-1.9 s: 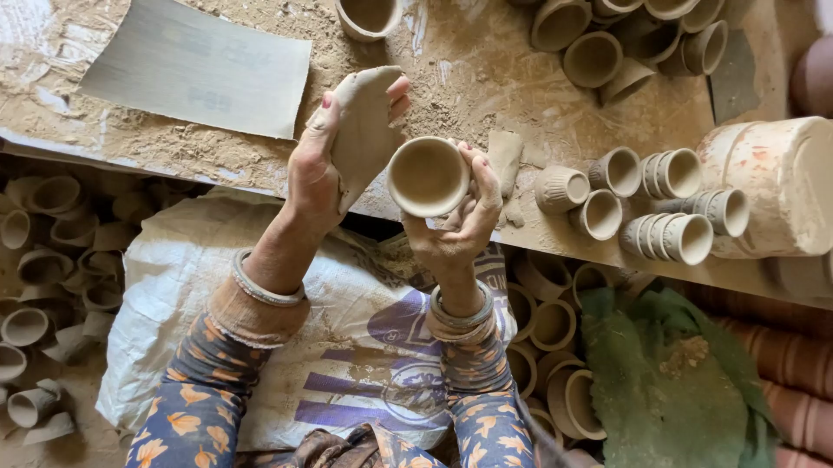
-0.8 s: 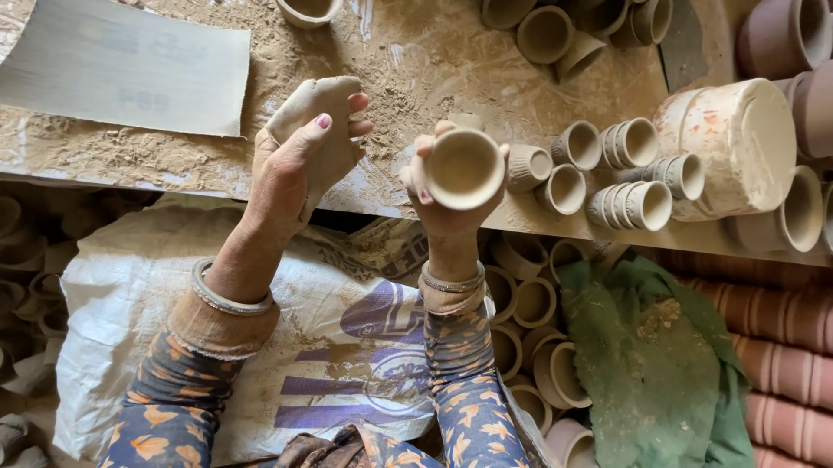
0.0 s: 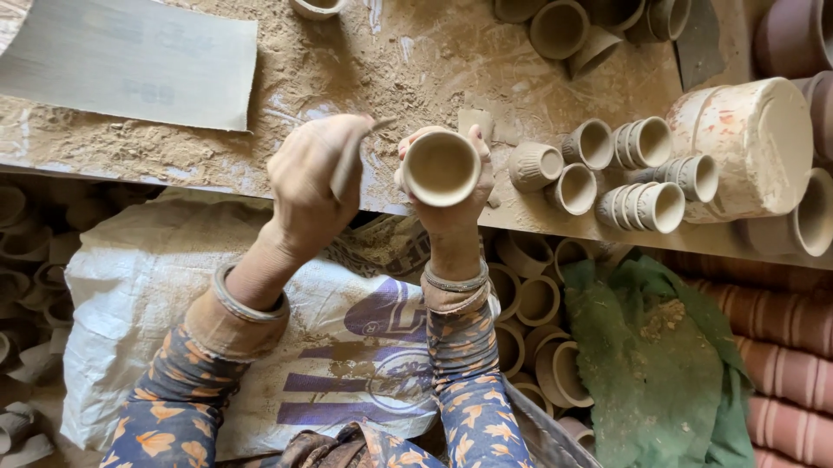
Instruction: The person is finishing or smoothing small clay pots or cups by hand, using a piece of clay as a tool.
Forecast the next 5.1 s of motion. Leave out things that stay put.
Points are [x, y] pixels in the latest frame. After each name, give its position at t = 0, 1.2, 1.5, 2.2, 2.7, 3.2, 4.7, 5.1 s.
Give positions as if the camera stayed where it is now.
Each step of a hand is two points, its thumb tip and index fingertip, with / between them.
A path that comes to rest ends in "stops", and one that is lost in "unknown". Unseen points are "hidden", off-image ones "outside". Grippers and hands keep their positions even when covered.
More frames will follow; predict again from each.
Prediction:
flat clay-colored smoothing piece: [350, 159] [417, 208] [427, 211] [420, 220] [421, 222] [419, 219] [416, 199] [418, 201]
small clay cup: [441, 169] [424, 174] [434, 173] [426, 182] [427, 181] [426, 180] [424, 163] [422, 165]
left hand: [356, 138]/[363, 120] [421, 218]/[433, 186] [423, 215]/[439, 185] [422, 221]/[433, 201] [424, 218]/[435, 196] [422, 222]/[434, 201] [419, 208]/[433, 177] [417, 209]/[433, 176]
right hand: [485, 133]/[420, 141] [447, 143]/[402, 151] [426, 154]/[423, 142] [411, 166]/[422, 151] [429, 160]/[427, 148] [438, 158]/[418, 152] [430, 148]/[416, 138] [422, 154]/[415, 139]

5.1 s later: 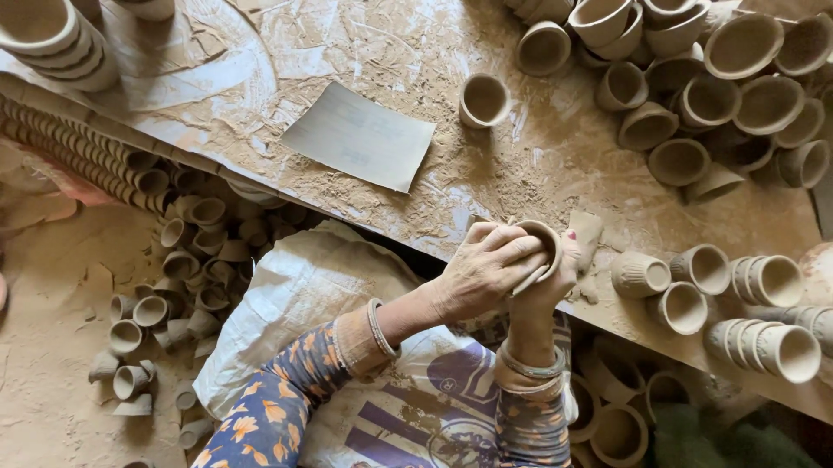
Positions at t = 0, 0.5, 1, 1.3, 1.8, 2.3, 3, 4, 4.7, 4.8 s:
flat clay-colored smoothing piece: [530, 276] [535, 286] [537, 285] [530, 298] [521, 288] [464, 203] [496, 229] [516, 301] [508, 304] [510, 255]
small clay cup: [539, 247] [544, 254] [543, 250] [544, 263] [541, 259] [553, 251] [528, 231] [534, 260] [521, 237] [527, 238]
left hand: [527, 283]/[548, 257] [533, 288]/[558, 265] [533, 287]/[557, 261] [530, 299]/[551, 283] [525, 290]/[537, 281] [451, 214]/[489, 182] [496, 224]/[515, 199] [513, 290]/[534, 266] [531, 293]/[542, 277] [528, 277]/[537, 253]
right hand: [541, 238]/[536, 225] [583, 244]/[544, 236] [581, 242]/[539, 231] [582, 236]/[544, 235] [547, 241]/[542, 232] [580, 234]/[530, 232] [574, 224]/[536, 212] [573, 232]/[536, 224] [568, 228]/[532, 213] [559, 233]/[533, 208]

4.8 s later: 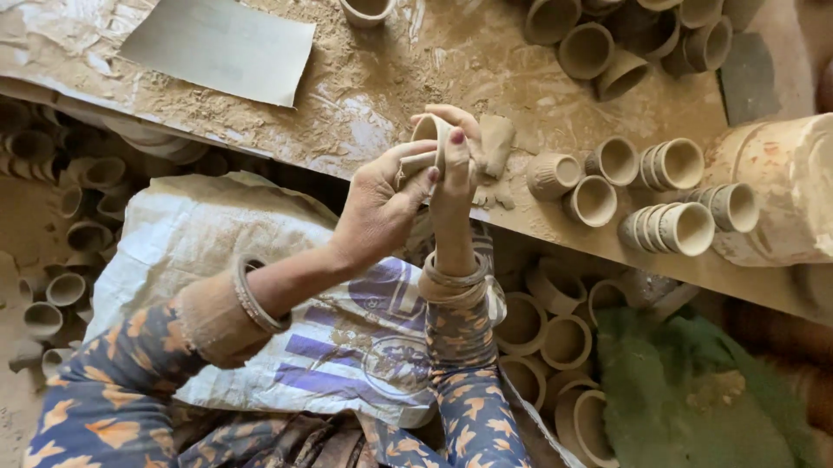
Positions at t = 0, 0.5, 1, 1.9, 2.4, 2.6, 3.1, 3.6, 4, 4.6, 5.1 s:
flat clay-colored smoothing piece: [416, 165] [367, 158] [352, 156] [354, 79] [310, 71] [292, 67] [336, 114] [333, 105] [331, 98] [328, 85] [374, 81]
small clay cup: [432, 144] [427, 161] [447, 135] [476, 141] [436, 111] [433, 94] outside outside outside hidden hidden
left hand: [437, 186]/[444, 160] [407, 187]/[429, 174] [345, 143]/[360, 112] [330, 45]/[371, 22] [276, 40]/[323, 14] [251, 36]/[296, 4] [310, 80]/[344, 52] [312, 82]/[339, 85] [323, 77]/[350, 77] [300, 48]/[345, 19] [343, 38]/[390, 18]
right hand: [461, 132]/[437, 112] [460, 133]/[424, 131] [470, 137]/[469, 109] [516, 112]/[464, 94] [486, 104]/[452, 81] [484, 90]/[447, 72] outside outside outside [491, 47]/[531, 13] outside

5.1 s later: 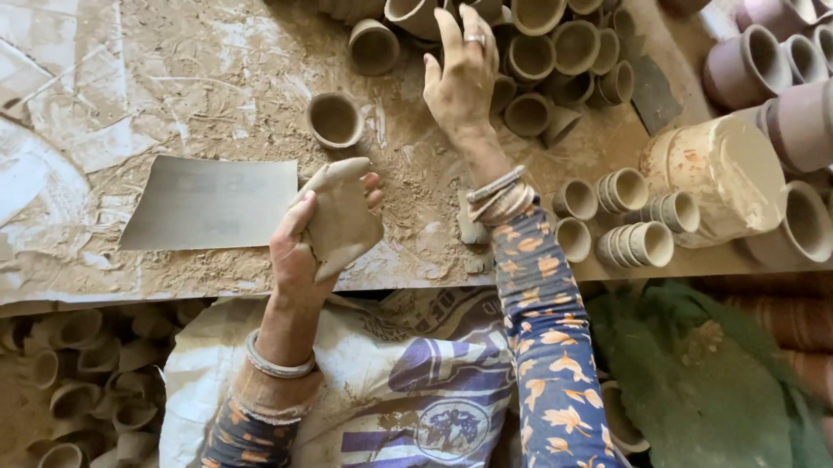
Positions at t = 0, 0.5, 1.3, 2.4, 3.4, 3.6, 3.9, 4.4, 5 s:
flat clay-colored smoothing piece: [341, 217] [331, 216] [333, 222] [319, 226] [292, 214] [293, 216] [300, 210] [320, 218] [293, 205]
small ribbed clay cup: hidden [426, 68] [439, 168] [430, 196] [359, 213] [358, 210] [361, 208] [356, 209] [327, 245]
left hand: [304, 192]/[340, 159] [302, 196]/[340, 160] [299, 200]/[335, 169] [283, 205]/[322, 174] [255, 207]/[292, 167] [256, 211]/[292, 167] [297, 228]/[301, 177] [326, 229]/[316, 177] [287, 211]/[292, 165]
right hand: [427, 55]/[446, 11] [421, 92]/[435, 85] [464, 188]/[425, 182] [468, 189]/[414, 187] [366, 244]/[363, 216] [366, 245]/[365, 221] [365, 236]/[359, 216] [354, 242]/[342, 231] [350, 256]/[334, 248]

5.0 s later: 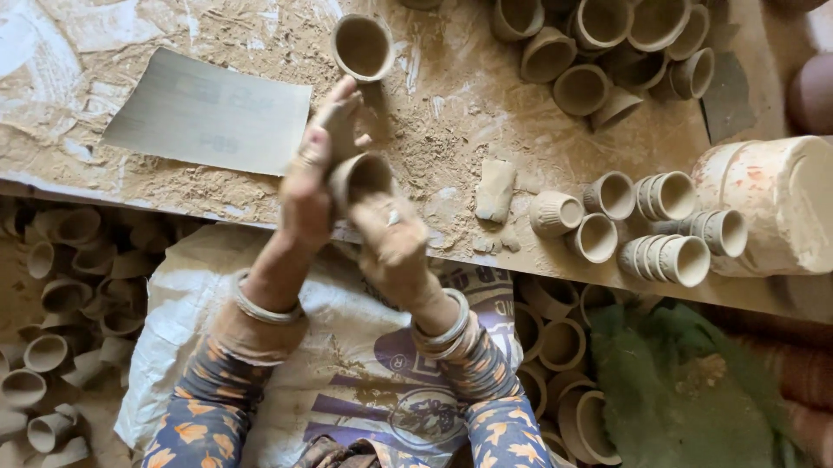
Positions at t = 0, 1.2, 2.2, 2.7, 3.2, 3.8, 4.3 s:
flat clay-colored smoothing piece: [335, 133] [319, 136] [425, 212] [408, 198] [358, 147] [400, 193] [329, 141]
small ribbed clay cup: [361, 185] [411, 172] hidden hidden [391, 196] [413, 189] [431, 183]
left hand: [328, 137]/[340, 87] [272, 113]/[306, 66] [416, 209]/[405, 143] [419, 210]/[415, 148] [364, 154]/[364, 94] [387, 192]/[382, 126] [308, 121]/[304, 70]
right hand: [382, 202]/[367, 190] [447, 172]/[432, 153] [397, 194]/[388, 215] [420, 178]/[410, 207] [426, 177]/[416, 202] [427, 177]/[422, 200] [479, 156]/[477, 151]

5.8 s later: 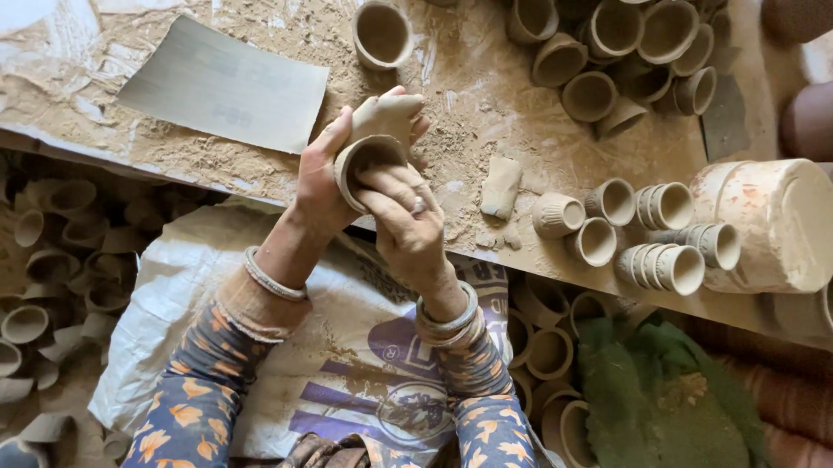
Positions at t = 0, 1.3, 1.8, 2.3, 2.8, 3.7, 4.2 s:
flat clay-colored smoothing piece: [384, 121] [382, 139] [384, 133] [382, 137] [382, 138] [430, 165] [404, 167]
small ribbed clay cup: [371, 172] [428, 148] [418, 153] [422, 155] [421, 155] [420, 164] [420, 168]
left hand: [337, 107]/[395, 89] [370, 150]/[402, 103] [357, 137]/[409, 106] [355, 137]/[404, 101] [376, 148]/[405, 110] [423, 184]/[436, 150] [411, 163]/[416, 128]
right hand: [376, 200]/[358, 191] [415, 180]/[423, 152] [413, 193]/[420, 168] [411, 197]/[420, 163] [406, 191]/[418, 161] [425, 173]/[430, 146] [420, 176]/[414, 151]

